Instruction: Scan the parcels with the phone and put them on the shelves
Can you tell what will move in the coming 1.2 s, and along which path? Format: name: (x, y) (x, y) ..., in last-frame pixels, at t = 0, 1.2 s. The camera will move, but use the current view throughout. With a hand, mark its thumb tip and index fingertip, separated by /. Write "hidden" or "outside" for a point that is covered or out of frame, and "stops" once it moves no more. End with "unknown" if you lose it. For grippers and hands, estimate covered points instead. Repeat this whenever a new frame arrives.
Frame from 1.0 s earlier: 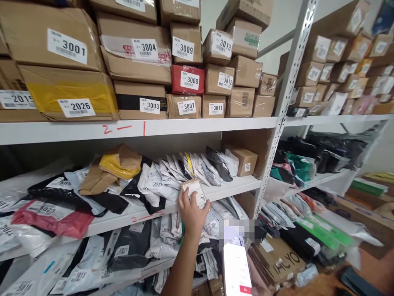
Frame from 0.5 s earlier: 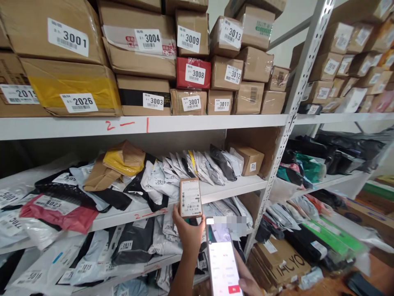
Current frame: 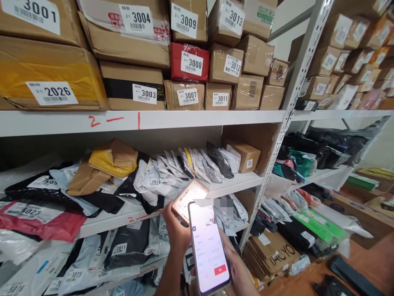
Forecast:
smartphone: (207, 245) (235, 236)
left hand: (188, 214)/(173, 199) (207, 206)/(195, 203)
right hand: (224, 243)/(211, 222) (252, 237)/(238, 221)

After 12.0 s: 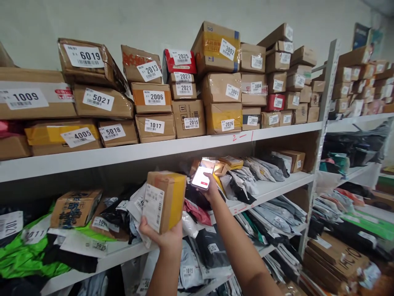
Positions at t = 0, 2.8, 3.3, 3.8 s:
smartphone: (203, 173) (278, 276) (283, 259) (353, 256)
cardboard box with yellow tape: (164, 201) hidden hidden (276, 221)
right hand: (204, 170)/(197, 173) (293, 274)/(265, 248) outside/(276, 238) (382, 278)/(343, 240)

